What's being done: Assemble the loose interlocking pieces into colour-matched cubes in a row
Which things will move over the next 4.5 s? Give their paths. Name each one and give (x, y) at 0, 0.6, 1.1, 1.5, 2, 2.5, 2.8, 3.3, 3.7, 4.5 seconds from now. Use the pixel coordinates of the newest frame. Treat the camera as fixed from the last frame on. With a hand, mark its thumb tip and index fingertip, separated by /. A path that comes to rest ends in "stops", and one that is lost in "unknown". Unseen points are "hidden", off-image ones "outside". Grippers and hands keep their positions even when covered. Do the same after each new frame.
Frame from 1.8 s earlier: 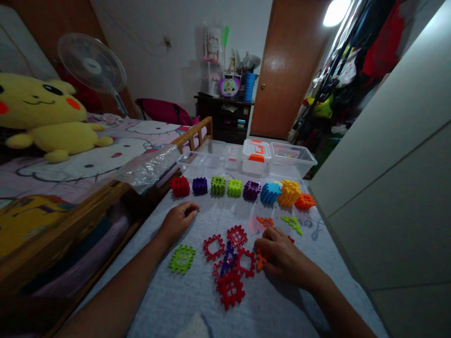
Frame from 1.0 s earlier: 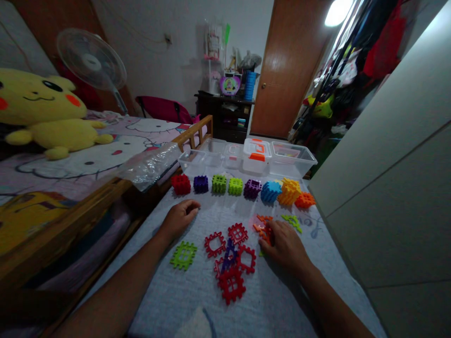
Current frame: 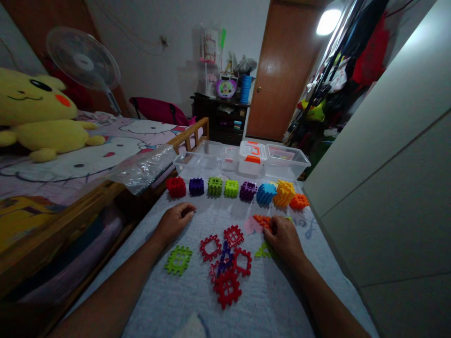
orange triangle piece: (264, 221) (266, 220) (309, 198) (299, 197) hidden hidden hidden hidden hidden hidden
orange triangle piece: (263, 223) (265, 223) (308, 201) (298, 199) hidden hidden hidden hidden hidden hidden
lime green triangle piece: (263, 252) (263, 252) (263, 252) (263, 252) (263, 252) (263, 252) (263, 251) (259, 230) (259, 232) (273, 218)
right hand: (267, 228)/(271, 231) (270, 226)/(273, 228) (313, 206)/(318, 209) (303, 202)/(307, 205) (299, 215)/(300, 217) (288, 225)/(286, 214) (272, 257)/(271, 245) (266, 230)/(261, 219) (265, 232)/(252, 228) (278, 224)/(276, 219)

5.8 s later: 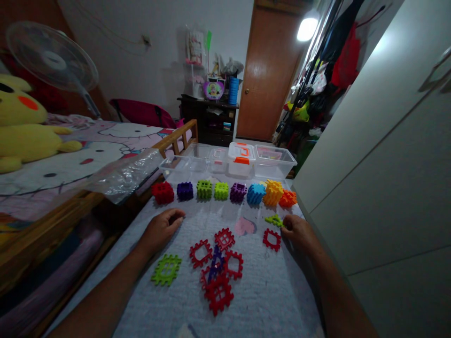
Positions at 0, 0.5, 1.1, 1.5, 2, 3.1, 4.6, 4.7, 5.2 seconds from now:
lime green triangle piece: (275, 220) (255, 211) (220, 184) (219, 186) hidden hidden hidden hidden hidden
lime green triangle piece: (275, 222) (255, 212) (220, 185) (219, 188) hidden hidden hidden hidden hidden
dark purple triangle piece: (217, 263) (217, 263) (217, 263) (217, 263) (217, 263) (217, 241) (210, 227) stops
left hand: (185, 219)/(184, 217) (183, 219)/(185, 218) (182, 219)/(185, 218) (182, 220)/(185, 218) (182, 220)/(185, 218) (181, 218)/(184, 217) (202, 241)/(209, 226) (203, 235)/(208, 223) (202, 232)/(204, 230)
right hand: (284, 227)/(284, 229) (265, 219)/(265, 220) (225, 190)/(227, 191) (227, 193)/(230, 193) (230, 245)/(219, 237) (221, 249)/(217, 248) (220, 232)/(215, 226) (221, 230)/(217, 222) (219, 231)/(217, 220)

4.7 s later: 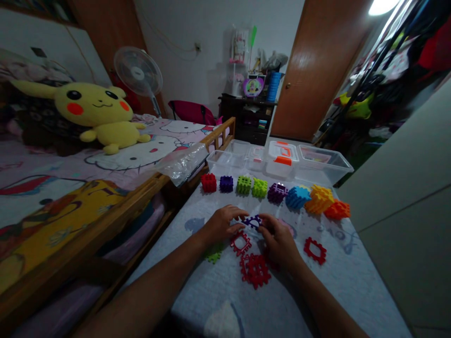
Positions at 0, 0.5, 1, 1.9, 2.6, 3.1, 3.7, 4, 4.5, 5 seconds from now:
dark purple triangle piece: (252, 222) (252, 222) (224, 181) (227, 179) hidden hidden hidden hidden hidden hidden
lime green square piece: (214, 254) (214, 254) (214, 254) (214, 254) (227, 219) (226, 216) (244, 182) stops
left hand: (244, 227)/(248, 218) (242, 225)/(244, 223) (223, 187)/(223, 187) (227, 212)/(225, 209) (225, 216)/(228, 222) (225, 228)/(228, 210) (241, 189)/(245, 178) (242, 185)/(247, 176) (244, 209)/(249, 201) (235, 211)/(240, 210)
right hand: (260, 227)/(256, 218) (260, 228)/(257, 217) (264, 230)/(259, 223) (268, 231)/(263, 227) (268, 233)/(262, 229) (272, 229)/(267, 225) (273, 230)/(267, 227) (273, 230)/(267, 227) (294, 223)/(287, 215) (274, 231)/(268, 225)

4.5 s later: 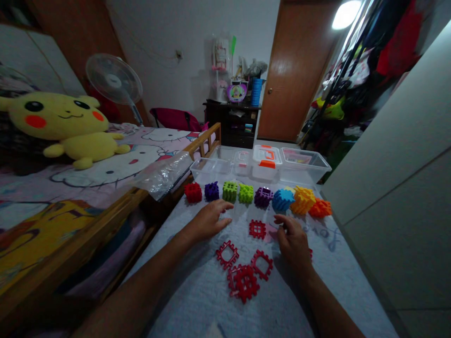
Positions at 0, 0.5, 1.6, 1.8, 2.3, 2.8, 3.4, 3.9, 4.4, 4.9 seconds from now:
red window-grid square piece: (245, 283) (245, 283) (243, 284) (244, 279) (247, 256) (262, 233) stops
red open square piece: (310, 253) (310, 253) (310, 253) (310, 253) (310, 253) (310, 253) (301, 253) (294, 234) (287, 239) (265, 230)
left hand: (230, 218)/(234, 209) (221, 220)/(227, 219) stops
right hand: (280, 227)/(273, 219) (262, 236)/(255, 230) (247, 279)/(245, 256) (245, 305)/(239, 270) (243, 267)/(246, 251) (264, 239)/(264, 224) (293, 234)/(292, 224) (295, 240)/(294, 239) (286, 243)/(286, 232) (267, 239)/(261, 226)

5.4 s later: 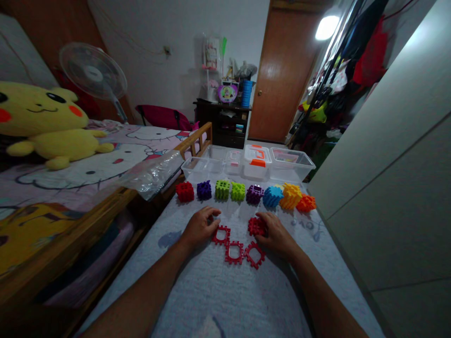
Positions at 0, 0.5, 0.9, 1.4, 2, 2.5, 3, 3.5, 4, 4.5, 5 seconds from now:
red window-grid square piece: (256, 229) (256, 229) (255, 229) (200, 190) (186, 187) (185, 186) hidden hidden hidden hidden hidden
red window-grid square piece: (256, 226) (256, 226) (256, 226) (200, 187) (186, 184) (185, 183) hidden hidden hidden hidden hidden
red open square piece: (256, 224) (251, 224) (253, 224) (201, 185) (187, 182) (186, 181) hidden hidden hidden hidden hidden
red open square piece: (234, 252) (234, 252) (234, 252) (234, 252) (234, 252) (234, 252) (234, 252) (234, 252) (234, 252) (236, 250) (215, 252)
left hand: (219, 220)/(221, 216) (249, 235)/(254, 218) (247, 234)/(249, 226) (202, 197)/(203, 188) (183, 193)/(184, 185) (182, 193)/(184, 185) (206, 205)/(210, 187) (222, 235)/(224, 232) (225, 227)/(228, 217) (234, 256)/(236, 253) (214, 264)/(218, 246)
right hand: (259, 235)/(254, 215) (264, 223)/(263, 209) (266, 223)/(263, 211) (266, 221)/(265, 210) (265, 222)/(265, 211) (265, 223)/(265, 212) (266, 222)/(264, 211) (252, 242)/(246, 234) (256, 238)/(250, 232) (263, 232)/(256, 228) (263, 231)/(256, 228)

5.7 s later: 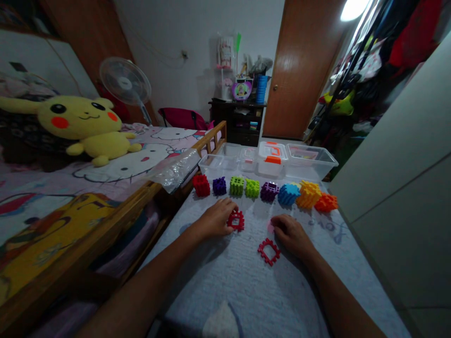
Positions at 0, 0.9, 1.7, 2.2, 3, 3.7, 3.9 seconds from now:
red open square piece: (236, 223) (269, 250) (273, 256) (221, 196) (202, 177) hidden hidden
red open square piece: (236, 219) (269, 247) (273, 254) (221, 195) (202, 175) hidden hidden
red open square piece: (268, 252) (268, 252) (273, 260) (221, 199) (202, 180) hidden hidden
left hand: (232, 230)/(237, 216) (268, 259)/(275, 242) (266, 264)/(271, 251) (217, 208)/(223, 195) (196, 185)/(199, 181) (217, 192)/(217, 188) (238, 227)/(239, 230)
right hand: (277, 229)/(271, 226) (280, 219)/(278, 215) (280, 218)/(279, 214) (279, 219)/(278, 215) stops

